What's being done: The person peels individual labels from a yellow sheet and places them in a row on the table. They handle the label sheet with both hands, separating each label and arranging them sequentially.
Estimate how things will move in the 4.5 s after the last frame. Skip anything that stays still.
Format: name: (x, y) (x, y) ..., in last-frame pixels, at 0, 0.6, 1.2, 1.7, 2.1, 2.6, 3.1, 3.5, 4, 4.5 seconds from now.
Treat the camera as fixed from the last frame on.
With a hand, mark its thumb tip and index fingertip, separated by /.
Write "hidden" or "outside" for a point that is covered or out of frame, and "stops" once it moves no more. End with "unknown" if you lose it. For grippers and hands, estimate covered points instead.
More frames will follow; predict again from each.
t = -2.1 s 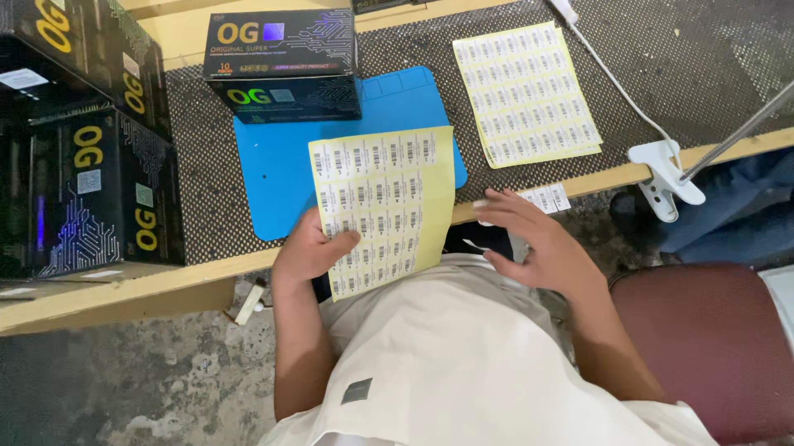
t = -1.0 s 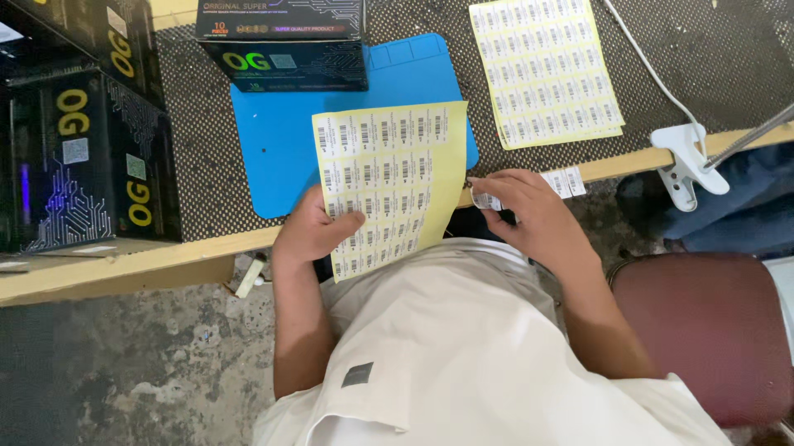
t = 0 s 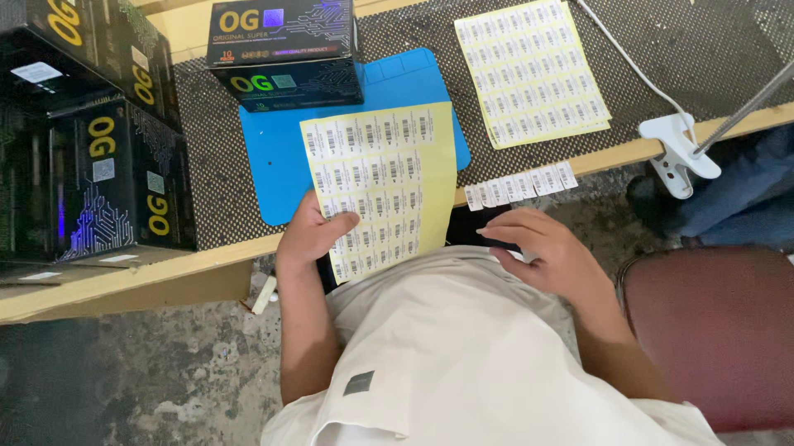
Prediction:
yellow barcode label sheet: (382, 192) (378, 195) (390, 202) (384, 209) (383, 205) (367, 196) stops
single white barcode label: (424, 126) (424, 136) (438, 156) (426, 163) (434, 148) (461, 197) (461, 197) (463, 199) stops
pair of white barcode labels: (403, 249) (398, 252) (401, 259) (399, 253) (398, 260) (391, 271) stops
pair of white barcode labels: (404, 228) (398, 237) (404, 244) (401, 239) (401, 245) (386, 244) stops
pair of white barcode labels: (406, 201) (399, 212) (406, 223) (405, 217) (404, 219) (380, 208) stops
left hand: (354, 219)/(364, 190) (349, 222)/(358, 188) (358, 229)/(369, 201) (354, 226)/(369, 201) (353, 225)/(372, 202) (325, 221)/(327, 189) (329, 222)/(332, 189) stops
right hand: (493, 257)/(481, 240) (461, 236)/(450, 189) (434, 188)/(434, 141) (437, 180)/(431, 166) (446, 161)/(444, 153) (467, 218)/(458, 186) (465, 215)/(451, 182) (465, 217)/(450, 183) (467, 219)/(452, 183) (459, 235)/(452, 200)

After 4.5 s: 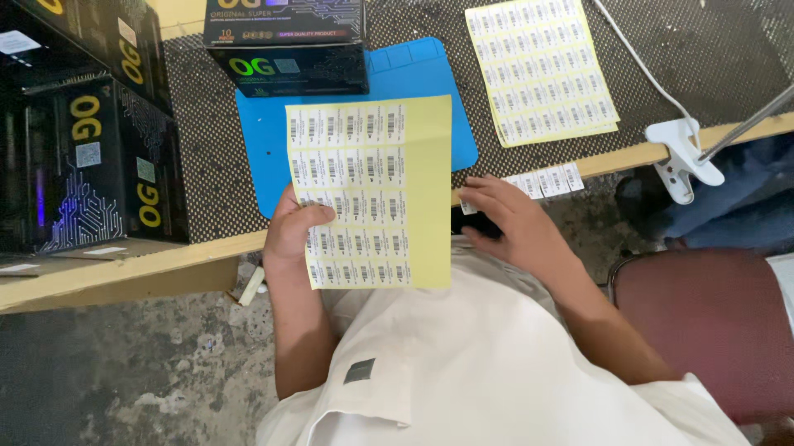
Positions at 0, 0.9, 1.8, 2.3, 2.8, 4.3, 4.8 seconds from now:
yellow barcode label sheet: (372, 193) (380, 164) (377, 150) (364, 152) (369, 153) (324, 160) (324, 161)
pair of white barcode labels: (391, 274) (415, 230) (391, 187) (383, 197) (390, 198) (446, 205) (447, 206)
pair of white barcode labels: (388, 245) (408, 198) (399, 148) (385, 164) (388, 167) (340, 164) (342, 163)
pair of white barcode labels: (385, 208) (397, 164) (401, 118) (387, 133) (388, 135) (344, 131) (345, 131)
left hand: (332, 216)/(340, 181) (338, 201)/(341, 169) (376, 207)/(375, 187) (375, 221)/(380, 199) (373, 220)/(369, 180) (299, 201)/(290, 171) (306, 208)/(302, 229)
right hand: (463, 235)/(459, 200) (452, 210)/(447, 179) (396, 213)/(396, 187) (392, 218)/(386, 209) (399, 217)/(402, 210) (448, 214)/(440, 194) (453, 221)/(446, 199)

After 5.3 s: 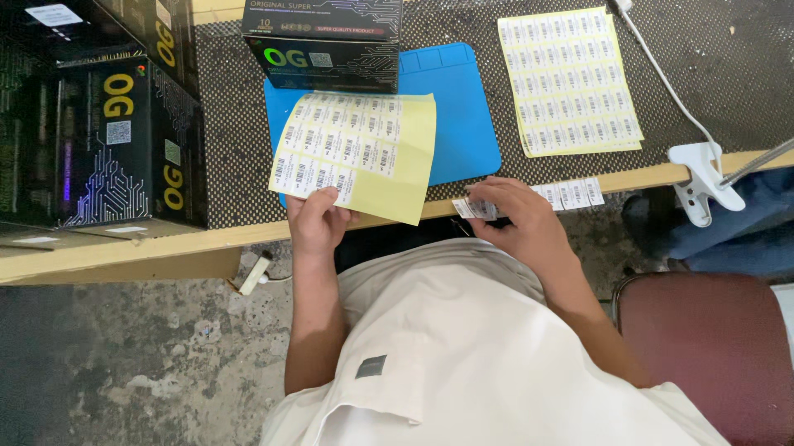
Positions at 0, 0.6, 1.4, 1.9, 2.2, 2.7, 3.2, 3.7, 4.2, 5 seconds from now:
yellow barcode label sheet: (357, 154) (359, 150) (359, 150) (360, 149) (360, 149) (359, 149) (410, 185) (406, 198) stops
pair of white barcode labels: (376, 159) (378, 154) (377, 154) (378, 153) (378, 153) (377, 152) (431, 189) (438, 218) (446, 220) (470, 223)
pair of white barcode labels: (382, 125) (383, 124) (383, 124) (383, 123) (384, 123) (382, 121) (428, 159) (432, 192) (430, 194) (437, 196)
left hand: (335, 200)/(333, 196) (336, 196)/(335, 205) (338, 195)/(337, 192) (335, 195)/(334, 196) (336, 195)/(336, 205) (338, 194)/(337, 177) (398, 243)/(393, 216) (416, 252)/(416, 228) (429, 255)/(424, 224) (415, 271)/(416, 247)
right hand: (475, 223)/(472, 201) (467, 225)/(467, 205) (474, 231)/(469, 202) (469, 223)/(461, 204) (467, 223)/(458, 205) (502, 278)/(474, 252) (472, 246)/(472, 213) (448, 240)/(440, 220) (458, 240)/(451, 223) (469, 232)/(471, 229)

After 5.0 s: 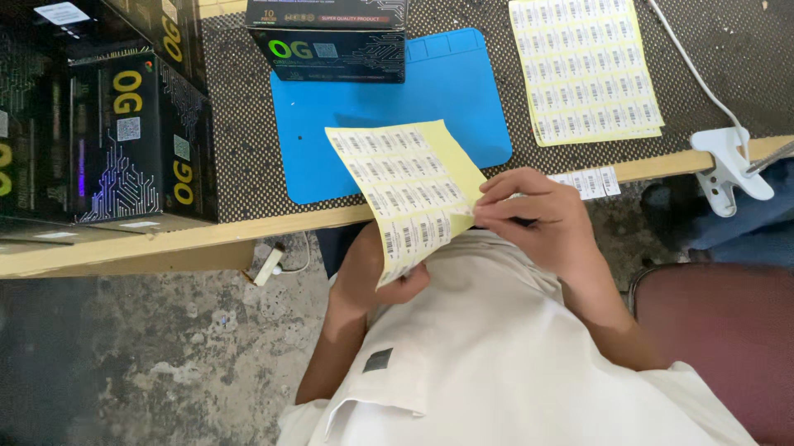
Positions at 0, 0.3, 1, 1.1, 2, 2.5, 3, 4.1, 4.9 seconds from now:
yellow barcode label sheet: (408, 195) (339, 176) (303, 170) stops
pair of white barcode labels: (480, 218) (491, 191) (455, 204) stops
pair of white barcode labels: (447, 191) (368, 168) (320, 160) stops
left hand: (424, 267)/(425, 243) (353, 249)/(348, 218) (322, 231)/(293, 202) (321, 230)/(294, 202) (321, 230)/(293, 200) (320, 228)/(297, 200) (319, 230)/(292, 200) (319, 225)/(285, 199) (322, 228)/(291, 197)
right hand: (480, 227)/(481, 225) (490, 204)/(492, 203) (457, 212)/(449, 188) (456, 214)/(449, 189) (457, 216)/(453, 196) (452, 223)/(446, 200) (455, 218)/(446, 198) (455, 222)/(444, 205) (467, 250)/(455, 229)

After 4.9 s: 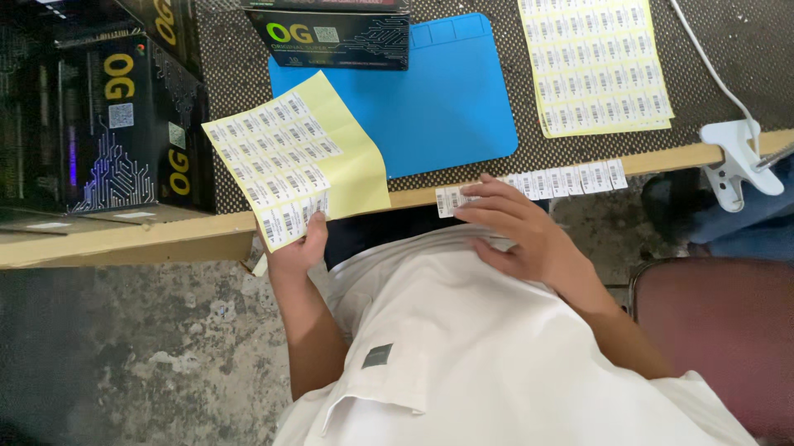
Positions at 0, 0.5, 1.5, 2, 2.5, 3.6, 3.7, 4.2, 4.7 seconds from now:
yellow barcode label sheet: (300, 160) (420, 183) (416, 219) (401, 232) (409, 250) (409, 242) (405, 236) (406, 230) (320, 184)
pair of white barcode labels: (320, 150) (444, 190) (455, 226) (453, 234) (460, 260) (475, 249) (482, 250) (480, 246) (484, 191)
left hand: (319, 221)/(287, 190) (393, 281)/(385, 255) (404, 290)/(426, 248) (406, 312)/(425, 288) (418, 321)/(453, 280) (417, 324)/(453, 289) (413, 312)/(430, 302) (410, 314)/(450, 270) (299, 249)/(298, 187)
right hand: (467, 245)/(455, 223) (501, 243)/(507, 149) (454, 262)/(452, 215) (463, 261)/(462, 207) (478, 276)/(475, 271) (484, 269)/(477, 261) (483, 278)/(476, 256) (478, 263)/(474, 257) (481, 200)/(480, 195)

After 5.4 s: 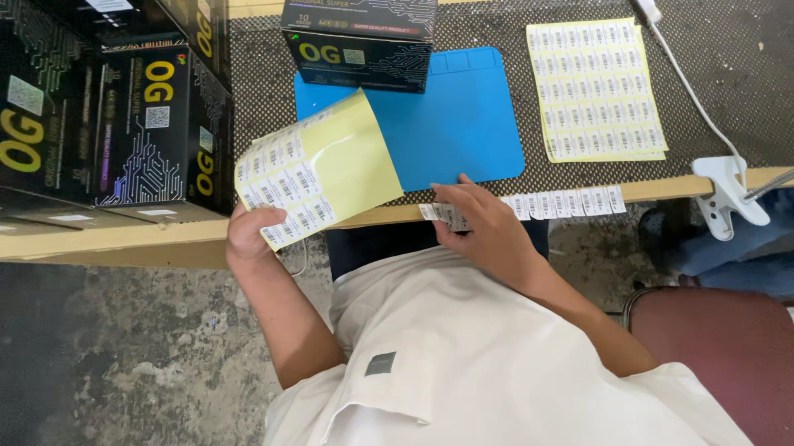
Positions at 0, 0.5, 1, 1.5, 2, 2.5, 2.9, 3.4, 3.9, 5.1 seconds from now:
right hand: (436, 225)/(432, 196) (437, 227)/(434, 197) (436, 228)/(432, 202) (435, 229)/(432, 201) (432, 235)/(430, 213) (446, 245)/(444, 215) (436, 226)/(426, 203) (436, 229)/(425, 206) (434, 230)/(425, 207) (440, 238)/(439, 191)

